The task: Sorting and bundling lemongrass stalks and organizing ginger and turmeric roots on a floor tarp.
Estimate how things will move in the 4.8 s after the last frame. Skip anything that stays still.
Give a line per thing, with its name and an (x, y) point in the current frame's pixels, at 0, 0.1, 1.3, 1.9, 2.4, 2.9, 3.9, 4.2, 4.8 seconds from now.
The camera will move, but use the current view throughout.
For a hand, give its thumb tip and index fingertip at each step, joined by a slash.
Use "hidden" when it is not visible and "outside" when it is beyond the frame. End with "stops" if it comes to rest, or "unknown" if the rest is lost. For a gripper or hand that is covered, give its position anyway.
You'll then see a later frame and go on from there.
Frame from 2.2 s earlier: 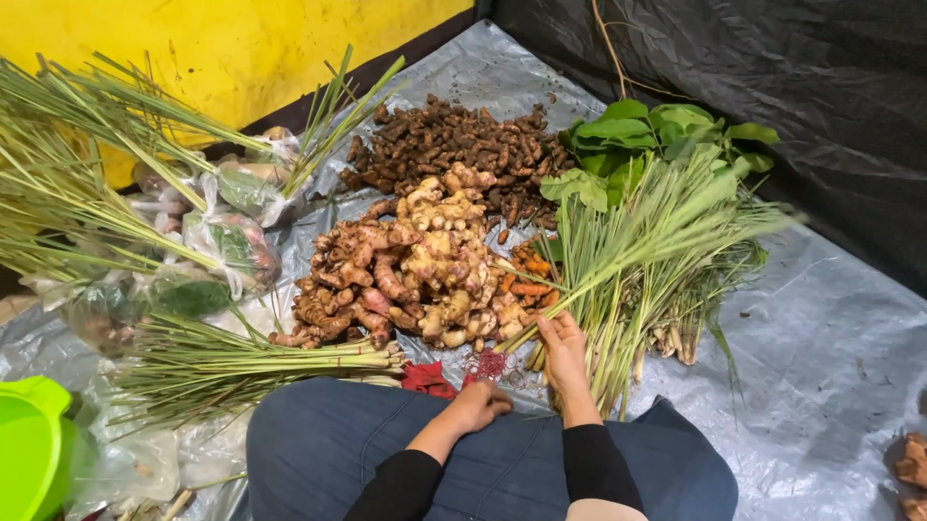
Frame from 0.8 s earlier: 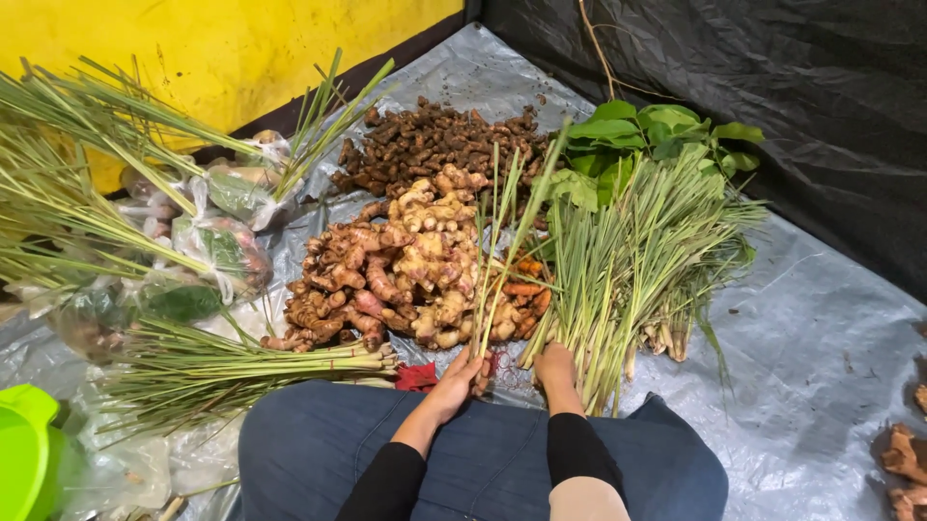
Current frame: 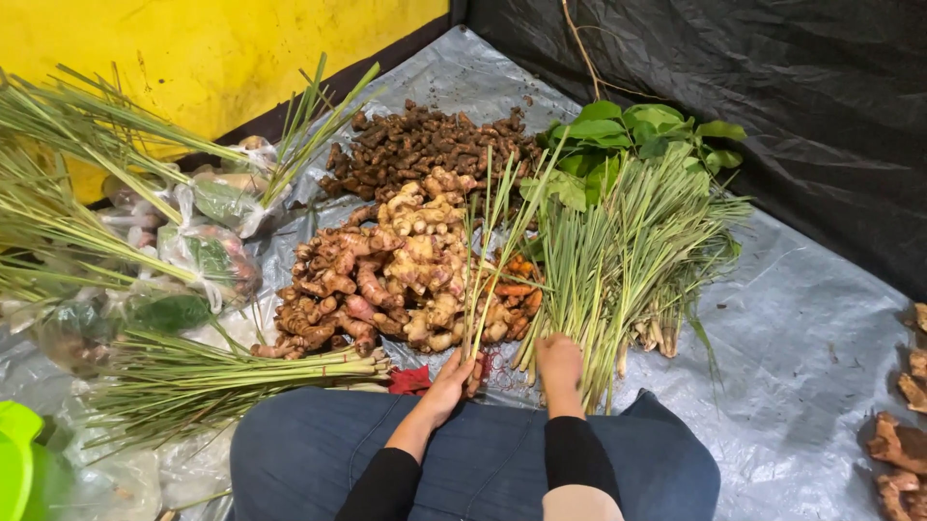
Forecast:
lemongrass bundle: (490, 260) (491, 260) (515, 276) (415, 305) (378, 457) (406, 450) (391, 430) (379, 445) (425, 448)
left hand: (470, 355)/(480, 354) (473, 354)/(482, 354) (487, 368)/(491, 355) (480, 374)/(485, 362) (457, 366)/(468, 371) (477, 380)/(486, 380) (513, 408)/(522, 388) (474, 379)/(467, 378) (477, 370)/(484, 387)
right hand: (537, 343)/(546, 349) (553, 346)/(568, 352) (490, 336)/(495, 337) (471, 359)/(465, 343) (468, 366)/(460, 350) (503, 327)/(493, 324) (499, 323)/(489, 344) (501, 324)/(479, 343) (485, 331)/(462, 336)

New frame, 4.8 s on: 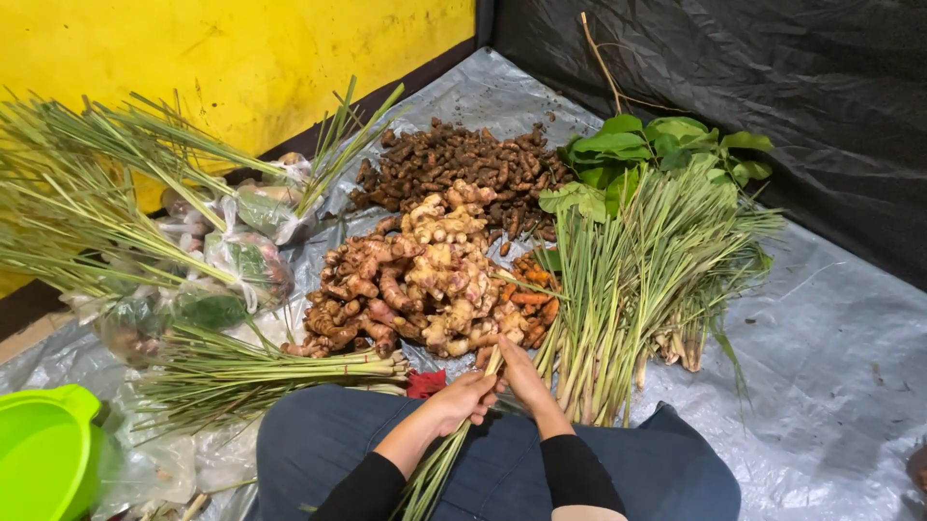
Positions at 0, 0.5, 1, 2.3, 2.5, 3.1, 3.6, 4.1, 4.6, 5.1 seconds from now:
lemongrass bundle: (442, 452) (437, 445) (439, 451) (439, 453) (437, 454) (435, 445) (430, 441) (432, 462) (435, 453) (396, 386)
left hand: (494, 375)/(501, 392) (475, 368)/(480, 376) (476, 373)/(482, 380) (494, 387)/(495, 387) (482, 378)/(486, 378) (467, 374)/(465, 368) (455, 357)/(457, 360) (497, 395)/(493, 382) (494, 383)/(490, 384) (476, 372)/(479, 362)
right hand: (502, 337)/(479, 341) (523, 377)/(523, 382) (510, 371)/(517, 371) (483, 381)/(491, 352) (482, 373)/(489, 353) (488, 389)/(489, 407) (500, 348)/(484, 342) (496, 358)/(500, 351) (510, 342)/(508, 355) (521, 337)/(516, 345)

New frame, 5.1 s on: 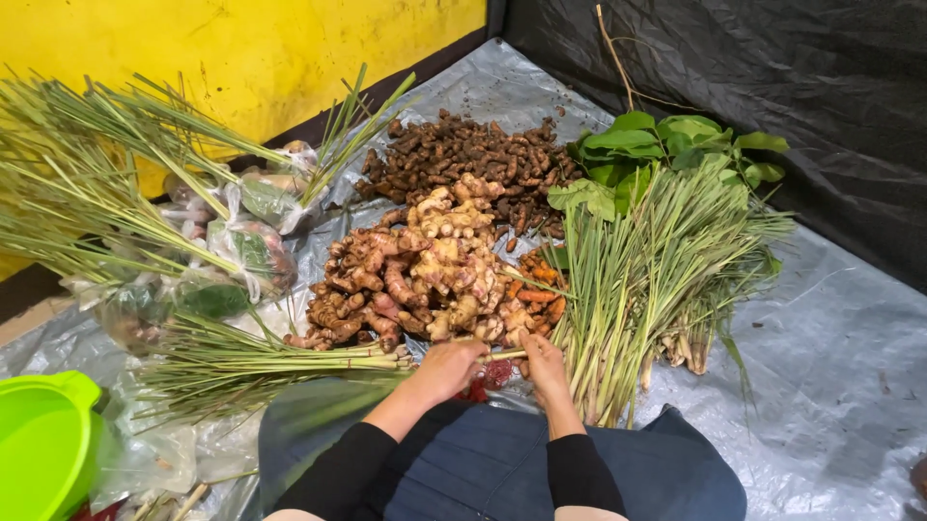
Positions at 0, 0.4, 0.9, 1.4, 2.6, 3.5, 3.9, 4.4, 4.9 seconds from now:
lemongrass bundle: (398, 379) (422, 277) (371, 318) (370, 311) (294, 356) (282, 356) (291, 357) stops
lemongrass bundle: hidden hidden hidden hidden hidden hidden hidden (511, 301) (483, 281)
left hand: (478, 367)/(482, 357) (481, 338)/(468, 326) (474, 334)/(477, 329) (473, 337)/(484, 327) (381, 344)/(377, 352) (374, 348)/(359, 349) (451, 349)/(446, 344) (513, 378)/(517, 363) (493, 369)/(493, 343)
right hand: (525, 333)/(519, 341) (520, 331)/(514, 329) (524, 334)/(501, 323) (495, 345)/(490, 329) (499, 346)/(492, 341) (573, 342)/(575, 342) (562, 363)/(571, 372) (508, 379)/(507, 376) (554, 358)/(571, 351)

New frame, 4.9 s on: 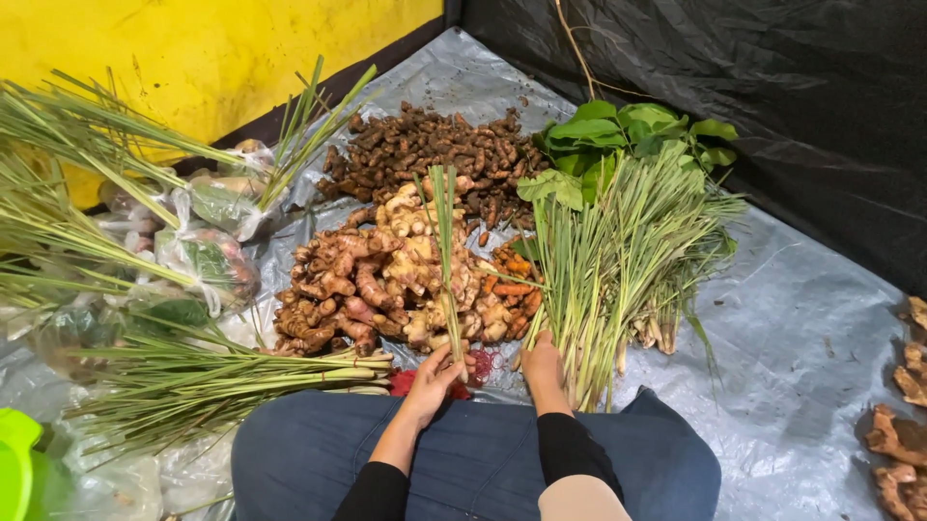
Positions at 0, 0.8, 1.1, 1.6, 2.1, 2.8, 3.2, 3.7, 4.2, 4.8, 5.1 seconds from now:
lemongrass bundle: (448, 275) (437, 277) (459, 277) (432, 273) (419, 276) (424, 277) (403, 280) (367, 298) (347, 334) (349, 439) (381, 443)
left hand: (461, 362)/(460, 337) (450, 356)/(448, 338) (451, 358)/(451, 341) (458, 367)/(444, 337) (451, 362)/(439, 333) (443, 358)/(433, 331) (439, 354)/(438, 333) (436, 349)/(452, 338) (450, 375)/(444, 373) (448, 386)/(436, 375) (458, 381)/(455, 390)
right hand: (522, 348)/(538, 339) (460, 376)/(455, 356) (456, 362)/(460, 341) (482, 340)/(481, 340) (505, 363)/(507, 351) (450, 373)/(453, 350) (442, 370)/(444, 362) (452, 360)/(437, 355) (467, 355)/(458, 347) (501, 353)/(507, 346) (504, 364)/(511, 353)

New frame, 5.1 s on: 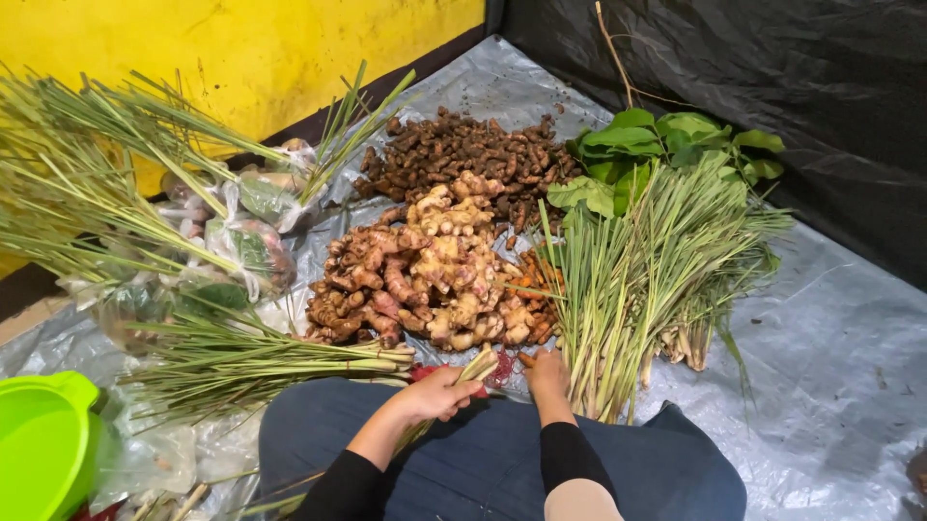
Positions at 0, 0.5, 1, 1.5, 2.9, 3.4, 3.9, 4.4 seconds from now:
lemongrass bundle: (398, 439) (425, 435) (417, 436) (423, 436) (381, 419) (386, 427) (400, 403) (383, 384)
small orange turmeric root: (527, 359) (556, 328) (553, 322) hidden hidden hidden hidden hidden
left hand: (476, 382)/(473, 391) (470, 358)/(467, 370) (474, 351)/(473, 372) (476, 364)/(481, 373) (492, 396)/(485, 376) (483, 376)/(479, 364) (481, 358)/(478, 342) (479, 379)/(483, 363)
right hand: (525, 369)/(534, 359) (544, 332)/(561, 322) (523, 367)/(526, 370) (535, 362)/(537, 354) (489, 393)/(499, 351) (500, 415)/(495, 435) (545, 350)/(517, 336) (523, 344)/(509, 339)

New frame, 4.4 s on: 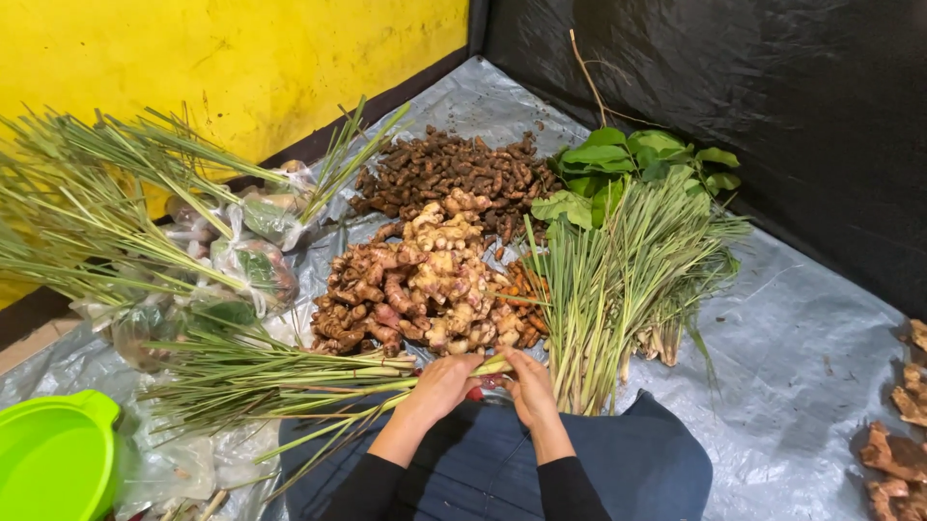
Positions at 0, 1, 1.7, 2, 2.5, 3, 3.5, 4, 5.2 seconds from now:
lemongrass bundle: (384, 394) (383, 376) (406, 309) (371, 327) (294, 341) (284, 348) (290, 348) stops
left hand: (473, 386)/(476, 371) (475, 392)/(465, 364) (458, 358)/(464, 349) (427, 358)/(435, 356) (372, 358)/(352, 360) (363, 352)/(354, 361) (369, 353)/(356, 364) (375, 354)/(360, 363) (377, 346)/(363, 345)
right hand: (511, 353)/(498, 348) (511, 359)/(510, 358) (477, 378)/(475, 363) (458, 375)/(456, 360) (445, 365)/(439, 357) (384, 354)/(378, 353) (384, 352)/(389, 345) (392, 341)/(411, 338) (581, 351)/(584, 354)

